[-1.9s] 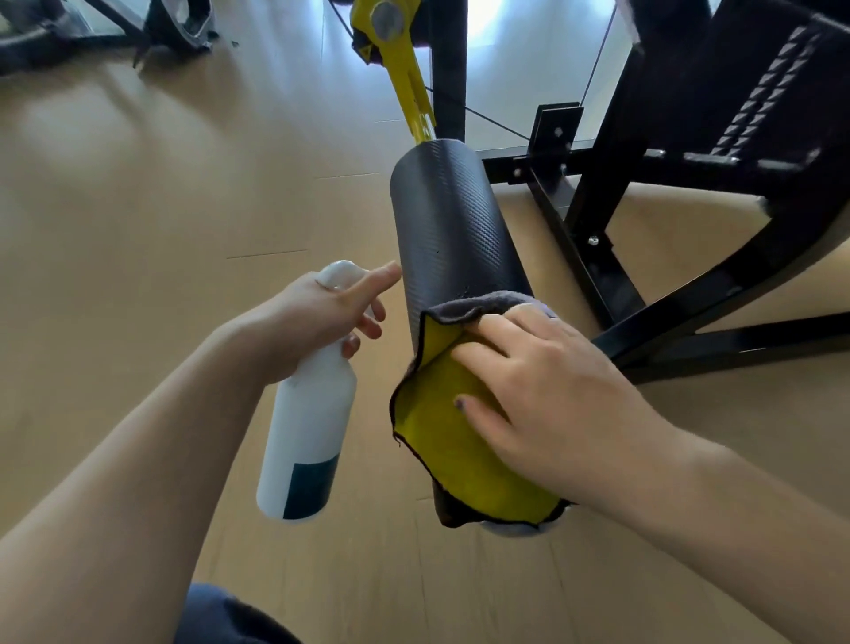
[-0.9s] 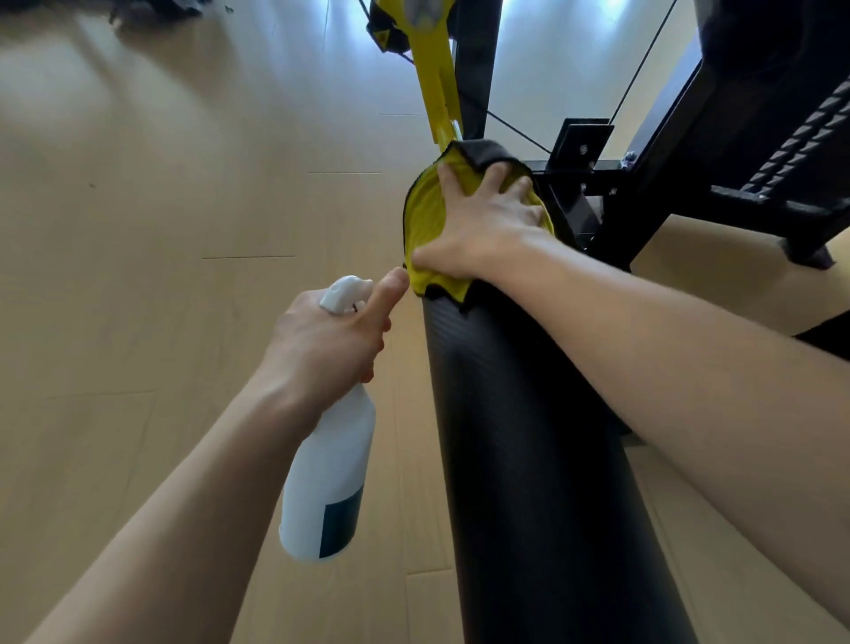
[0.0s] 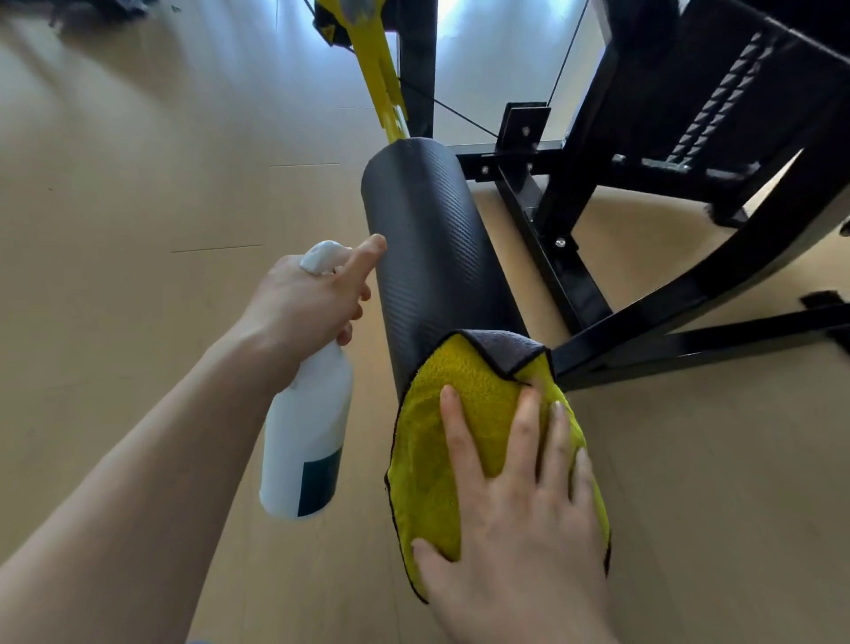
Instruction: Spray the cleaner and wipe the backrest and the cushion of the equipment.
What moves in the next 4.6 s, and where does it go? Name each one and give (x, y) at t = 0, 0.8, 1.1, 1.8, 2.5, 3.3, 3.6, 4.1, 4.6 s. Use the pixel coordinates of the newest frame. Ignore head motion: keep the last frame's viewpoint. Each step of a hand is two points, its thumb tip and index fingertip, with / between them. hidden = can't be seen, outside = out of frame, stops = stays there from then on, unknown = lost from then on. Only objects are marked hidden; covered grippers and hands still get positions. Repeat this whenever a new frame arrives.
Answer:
white spray bottle with teal label: (309, 396) (313, 361) (305, 377) (331, 402) (305, 409) (314, 435) (309, 431) (311, 521) (305, 458)
yellow and gray cleaning cloth: (494, 458) (411, 180) (420, 203) (567, 456) (599, 351) (577, 370) (596, 376) (616, 378) (610, 385)
left hand: (378, 231)/(371, 295) (365, 219)/(361, 275) (357, 209)/(356, 274) (407, 232)/(394, 299) (388, 237)/(376, 301) (440, 282)/(413, 340) (456, 284)/(404, 345) (518, 399)/(447, 445) (416, 261)/(386, 337)
right hand: (397, 589)/(459, 413) (389, 135)/(438, 109) (403, 170)/(445, 142) (571, 371)/(536, 358) (630, 274)/(594, 294) (602, 300)/(555, 331) (617, 311)/(594, 354) (645, 332)/(605, 305) (597, 391)/(553, 298)

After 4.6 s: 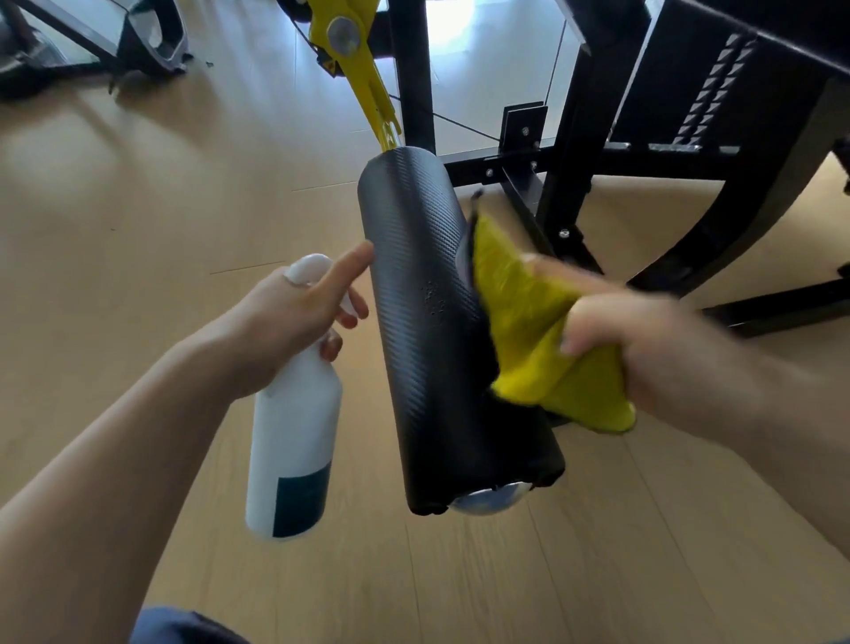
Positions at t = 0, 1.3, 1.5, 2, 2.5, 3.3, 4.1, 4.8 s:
white spray bottle with teal label: (297, 409) (297, 397) (301, 398) (315, 364) (309, 358) (317, 363) (317, 364) (336, 348)
yellow and gray cleaning cloth: (542, 332) (453, 390) (445, 401) (435, 314) (397, 184) (444, 336) (419, 229) (445, 289)
left hand: (377, 242)/(367, 313) (366, 239)/(360, 308) (368, 240)/(362, 310) (358, 219)/(363, 285) (345, 215)/(353, 281) (344, 222)/(356, 287) (350, 215)/(360, 282) (361, 216)/(369, 278)
right hand: (530, 337)/(490, 263) (441, 527)/(421, 450) (422, 400)/(428, 325) (397, 313)/(413, 242) (366, 168)/(383, 139) (386, 356)/(384, 325) (378, 218)/(432, 173) (424, 219)/(469, 229)

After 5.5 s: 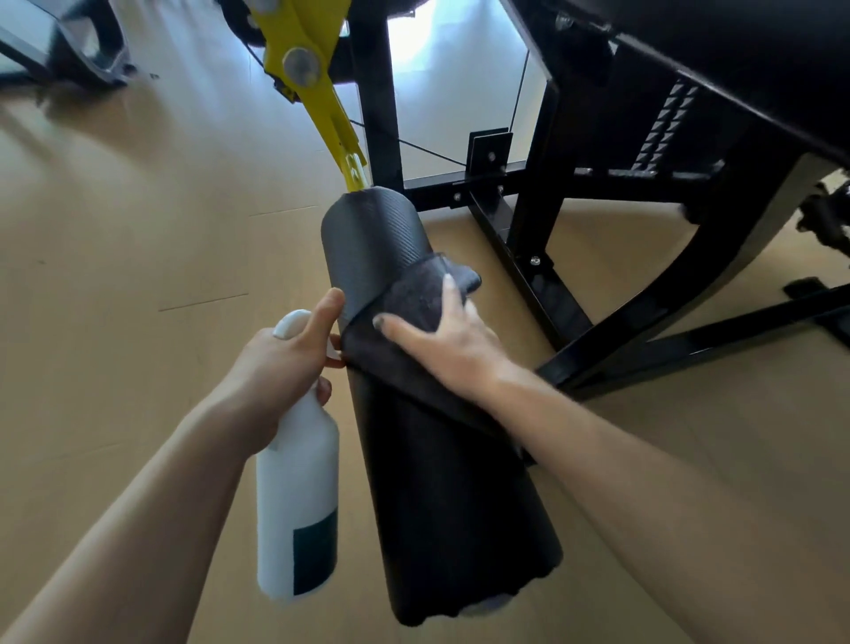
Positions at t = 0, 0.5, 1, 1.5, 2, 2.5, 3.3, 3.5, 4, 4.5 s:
white spray bottle with teal label: (297, 462) (304, 475) (276, 479) (272, 508) (294, 494) (248, 566) (335, 483) (335, 482) (294, 555) (255, 564)
yellow and gray cleaning cloth: (418, 339) (513, 449) (538, 436) (539, 407) (533, 387) (584, 349) (498, 357) (486, 378) (500, 529) (427, 596)
left hand: (336, 282)/(342, 344) (359, 287)/(360, 356) (329, 291)/(332, 356) (347, 323)/(344, 385) (413, 325)/(381, 390) (433, 417)/(379, 468) (450, 359)/(439, 346) (441, 375)/(418, 383) (392, 438)/(372, 433) (349, 487)/(326, 432)
right hand: (376, 316)/(444, 271) (503, 380)/(475, 399) (550, 350)/(530, 365) (562, 332)/(531, 353) (549, 325)/(530, 329) (626, 292)/(572, 320) (525, 315)/(464, 318) (499, 335)/(443, 316) (505, 435)/(408, 429) (466, 539)/(438, 528)

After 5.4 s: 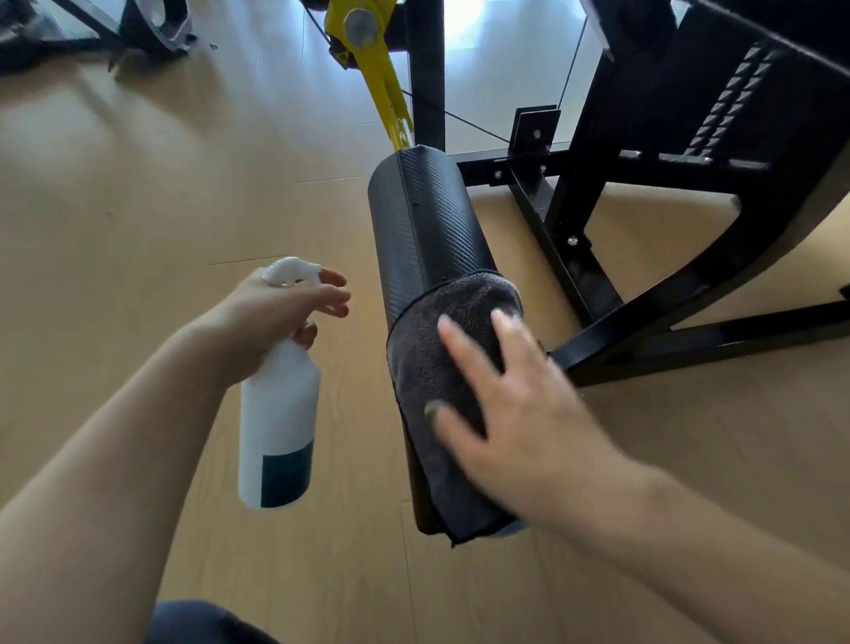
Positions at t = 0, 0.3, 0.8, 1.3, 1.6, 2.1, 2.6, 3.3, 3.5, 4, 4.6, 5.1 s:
white spray bottle with teal label: (282, 392) (303, 374) (322, 365) (328, 373) (331, 362) (336, 352) (333, 361) (331, 373) (335, 375) (339, 373) (327, 377) (312, 404)
yellow and gray cleaning cloth: (454, 398) (451, 365) (439, 254) (471, 421) (446, 304) (414, 175) (456, 325) (451, 281) (484, 399) (511, 335) (578, 333) (562, 343)
left hand: (353, 286)/(346, 284) (359, 271)/(353, 279) (372, 264)/(368, 275) (379, 270)/(371, 281) (370, 263)/(368, 275) (377, 257)/(376, 268) (387, 271)/(384, 280) (391, 286)/(384, 291) (396, 283)/(388, 289) (403, 266)/(390, 280) (403, 272)/(394, 285) (408, 304)/(389, 319)
right hand: (434, 399)/(447, 308) (416, 374)/(437, 290) (414, 241)/(434, 194) (423, 449)/(449, 367) (408, 295)/(430, 236) (393, 153)/(404, 130) (431, 334)/(432, 282) (418, 281)/(427, 231) (445, 428)/(450, 370) (524, 317)/(493, 338) (613, 267)/(577, 273) (588, 270)/(556, 294)

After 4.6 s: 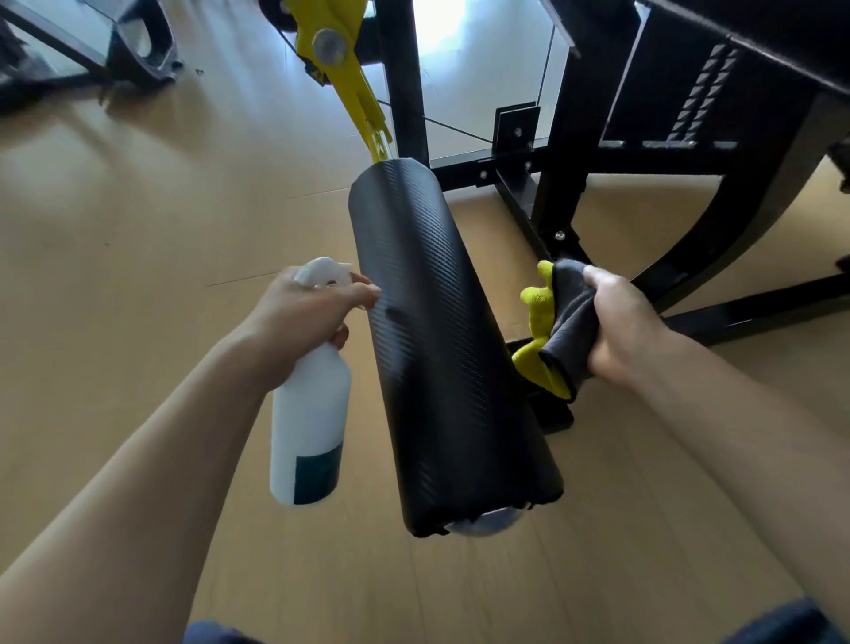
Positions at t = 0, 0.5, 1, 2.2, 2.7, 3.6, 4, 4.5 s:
white spray bottle with teal label: (311, 390) (298, 418) (297, 415) (277, 400) (284, 403) (294, 395) (314, 390) (321, 375)
yellow and gray cleaning cloth: (558, 329) (542, 340) (537, 331) (402, 251) (419, 413) (406, 284) (444, 402) (388, 188)
left hand: (377, 285)/(371, 297) (385, 315)/(369, 330) (404, 316)/(369, 340) (340, 286)/(331, 310) (347, 292)/(340, 322) (350, 287)/(344, 316) (361, 285)/(351, 300) (359, 278)/(353, 297)
right hand: (585, 262)/(553, 270) (560, 267)/(534, 292) (528, 274)/(506, 287) (367, 283)/(356, 243) (409, 471)/(439, 361) (371, 343)/(402, 230) (401, 513)/(411, 342) (350, 219)/(382, 149)

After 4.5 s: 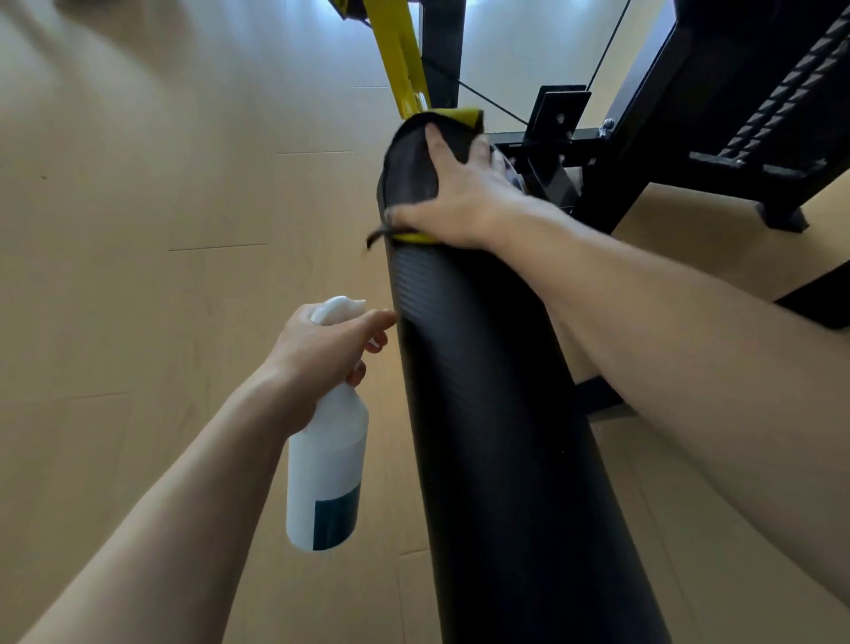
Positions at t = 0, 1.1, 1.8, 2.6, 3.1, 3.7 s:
white spray bottle with teal label: (328, 432) (341, 484) (353, 513) hidden hidden hidden
yellow and gray cleaning cloth: (436, 179) (516, 362) (565, 440) hidden hidden hidden
left hand: (391, 303)/(377, 323) (442, 341)/(412, 358) (457, 368)/(421, 387) unknown
right hand: (383, 216)/(433, 123) (503, 352)/(521, 282) (550, 412)/(578, 352) unknown

